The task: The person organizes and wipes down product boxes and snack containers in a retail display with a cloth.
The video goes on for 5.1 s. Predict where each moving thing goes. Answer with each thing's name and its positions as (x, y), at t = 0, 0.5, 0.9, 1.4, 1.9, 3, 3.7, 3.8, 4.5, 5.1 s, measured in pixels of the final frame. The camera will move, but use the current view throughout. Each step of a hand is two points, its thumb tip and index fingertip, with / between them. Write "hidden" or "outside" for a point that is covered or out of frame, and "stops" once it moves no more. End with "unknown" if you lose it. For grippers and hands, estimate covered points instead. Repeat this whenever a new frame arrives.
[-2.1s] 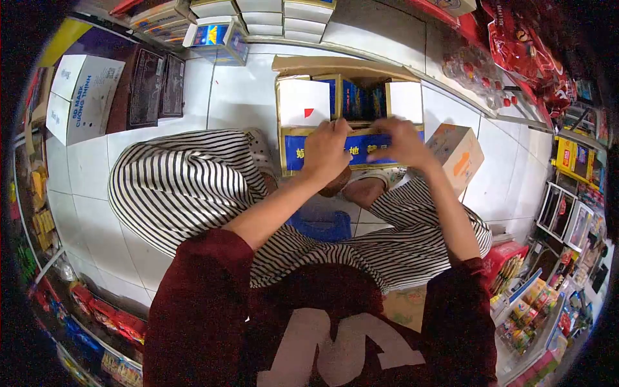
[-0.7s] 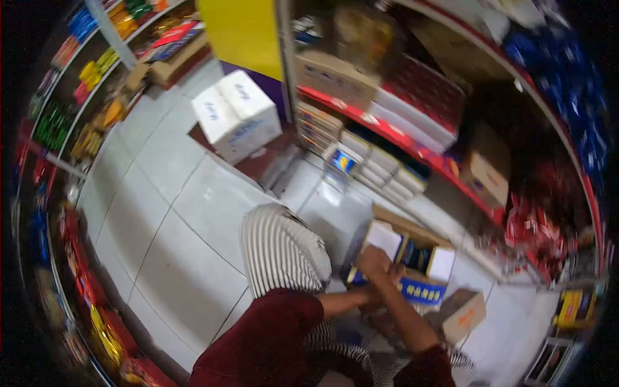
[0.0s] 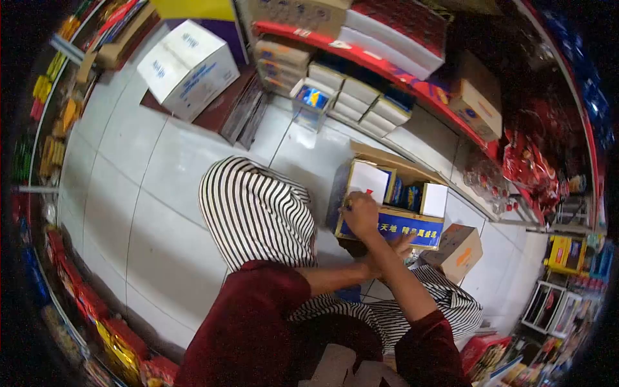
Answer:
large cardboard carton with blue printed flaps: (395, 203) (375, 202) (376, 203) (380, 203) (375, 201) (379, 201) (379, 201) (380, 201) (379, 198) (382, 192)
brown cloth: (356, 250) (278, 204) (291, 206) (298, 208) (299, 202) (303, 203) (306, 204) (305, 203) (312, 178) (279, 169)
left hand: (404, 257)/(413, 239) (313, 197)/(311, 200) (334, 200)/(331, 201) (340, 199)/(334, 203) (326, 197)/(321, 199) (331, 189)/(327, 195) (335, 201)/(334, 202) (337, 200)/(335, 201) (339, 175)/(340, 179) (322, 150)/(324, 157)
right hand: (343, 211)/(349, 203) (342, 206)/(345, 202) (340, 204)/(344, 199) (339, 203)/(344, 199) (339, 203)/(344, 199) (340, 203)/(344, 198) (339, 203)/(345, 198) (339, 203)/(345, 198) (342, 206)/(347, 196) (353, 236)/(353, 224)

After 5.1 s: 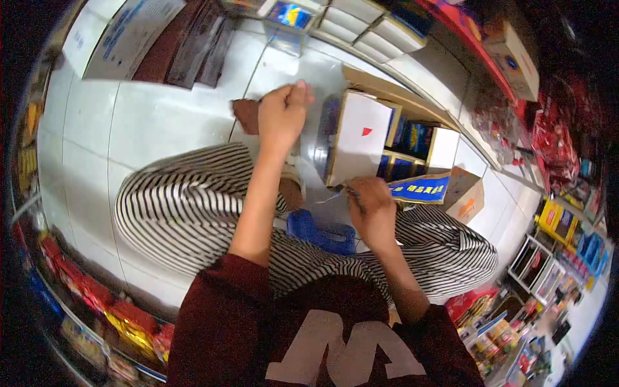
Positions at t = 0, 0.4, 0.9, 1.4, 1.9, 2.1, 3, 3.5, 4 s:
large cardboard carton with blue printed flaps: (392, 143) (410, 146) (417, 158) (419, 162) (415, 162) (420, 166) (420, 170) (427, 173) (420, 168)
brown cloth: (247, 115) (312, 139) hidden hidden hidden hidden hidden hidden hidden
left hand: (306, 84)/(309, 93) (376, 151)/(349, 157) (374, 139)/(359, 139) (375, 134)/(356, 139) (372, 136)/(351, 139) (380, 140)/(357, 140) (369, 139)/(354, 141) (390, 144)/(369, 149) (377, 140)/(363, 143)
right hand: (352, 198)/(352, 184) (424, 170)/(438, 150) (459, 171)/(445, 169) (459, 175)/(444, 174) (447, 175)/(444, 178) (449, 182)/(444, 187) (459, 182)/(453, 180) (465, 176)/(457, 176) (460, 176)/(455, 175)

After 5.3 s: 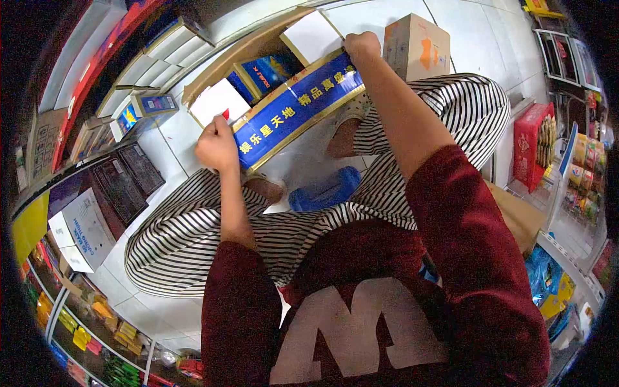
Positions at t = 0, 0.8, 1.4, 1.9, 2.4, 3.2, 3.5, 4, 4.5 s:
large cardboard carton with blue printed flaps: (276, 92) (273, 89) (275, 86) (274, 91) (283, 111) (289, 106) (286, 104) (280, 112) (288, 105)
brown cloth: hidden hidden hidden hidden (219, 176) (226, 169) (213, 178) (193, 193) (233, 178)
left hand: (218, 116)/(219, 124) (215, 115)/(216, 122) (214, 115)/(217, 122) (215, 114)/(216, 121) (298, 179)/(277, 180) (269, 116)/(230, 99) (254, 123)/(208, 117) (189, 167)/(193, 159) (227, 146)/(228, 156)
right hand: (348, 40)/(354, 45) (342, 37)/(333, 44) (358, 41)/(359, 50) (377, 45)/(373, 55) (395, 89)/(396, 86) (312, 86)/(331, 56) (338, 73)/(348, 52) (382, 53)/(382, 47) (363, 68)/(357, 63)

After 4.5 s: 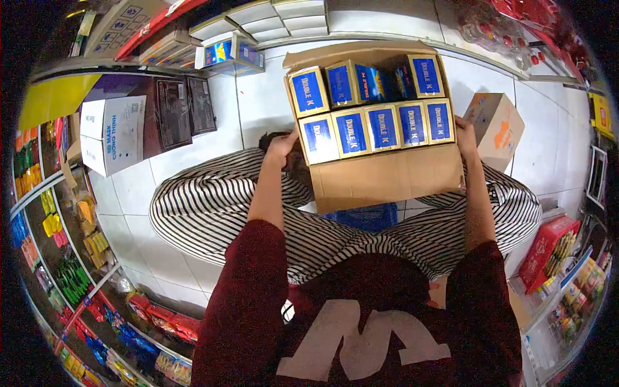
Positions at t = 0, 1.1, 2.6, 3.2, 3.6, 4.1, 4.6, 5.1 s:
brown cloth: (288, 160) hidden (261, 141) (267, 138) (303, 179) (272, 102) (472, 201) (397, 110)
blue and gold Double K box: (425, 75) (425, 75) (410, 79) (392, 41) (398, 66) (421, 115) (448, 121) (418, 113)
left hand: (299, 128)/(292, 138) (254, 105)/(256, 118) (276, 107)/(271, 107) (284, 106)/(284, 109) (290, 108)/(310, 105) (264, 87)/(273, 87) (413, 154)/(413, 145) (364, 155)/(359, 105)
right hand: (448, 121)/(445, 115) (485, 121)/(481, 119) (435, 97)/(451, 86) (424, 68)/(418, 66) (434, 106)/(432, 94) (455, 146)/(464, 120) (500, 192)/(501, 179) (356, 113)/(371, 106)

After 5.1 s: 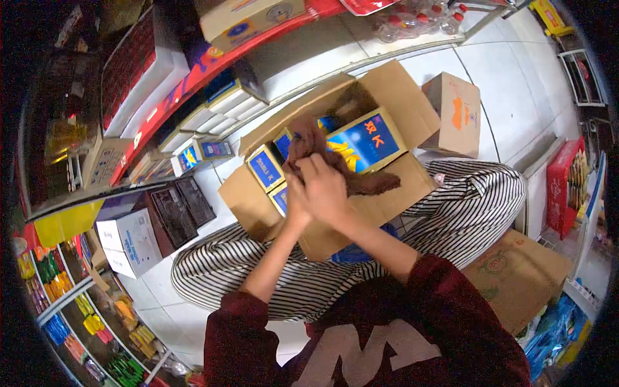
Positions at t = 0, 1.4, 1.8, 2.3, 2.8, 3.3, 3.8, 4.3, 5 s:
brown cloth: (329, 160) (325, 158) (346, 118) (386, 125) (389, 139) (383, 129) (396, 143) (341, 100) (316, 141)
blue and gold Double K box: (360, 145) (356, 149) (348, 156) (355, 151) (351, 152) (353, 154) (356, 153) (330, 150) (329, 155)
left hand: (329, 203)/(306, 164) (321, 187)/(289, 155) (327, 190)/(290, 152) (330, 192)/(297, 149) (329, 192)/(299, 149) (329, 193)/(301, 149) (331, 193)/(300, 151) (339, 195)/(299, 178) (346, 201)/(305, 186)
right hand: (296, 179)/(306, 167) (318, 189)/(305, 166) (365, 128)/(360, 107) (402, 121)/(393, 116) (384, 133)/(393, 123) (383, 131)/(391, 126) (396, 135)/(403, 134) (340, 106)/(354, 97) (336, 175)/(327, 160)

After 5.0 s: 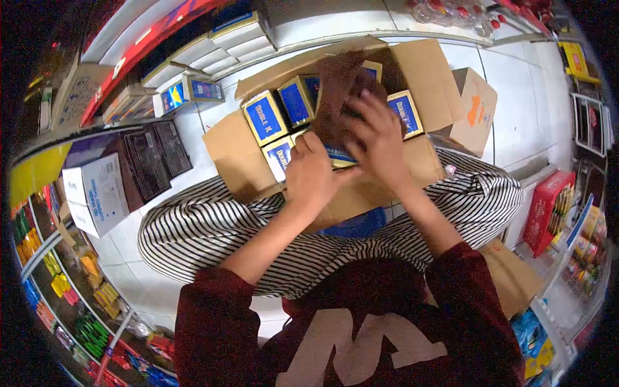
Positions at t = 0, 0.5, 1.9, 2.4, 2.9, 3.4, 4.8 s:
brown cloth: (340, 97) (346, 59) (367, 119) (365, 217) (327, 75) (309, 61) (281, 160)
blue and gold Double K box: (348, 116) (346, 116) (333, 108) (341, 110) (340, 121) (343, 110) (296, 148)
left hand: (358, 172)/(314, 145) (361, 175)/(306, 138) (362, 165)/(310, 136) (340, 148)/(311, 126) (339, 147)/(310, 133) (344, 151)/(319, 124) (259, 119)/(296, 99)
right hand: (354, 141)/(349, 121) (351, 81)/(348, 62) (362, 137)/(364, 121) (393, 217)/(389, 192) (317, 102)/(307, 75) (313, 59)/(324, 51) (312, 208)/(293, 172)

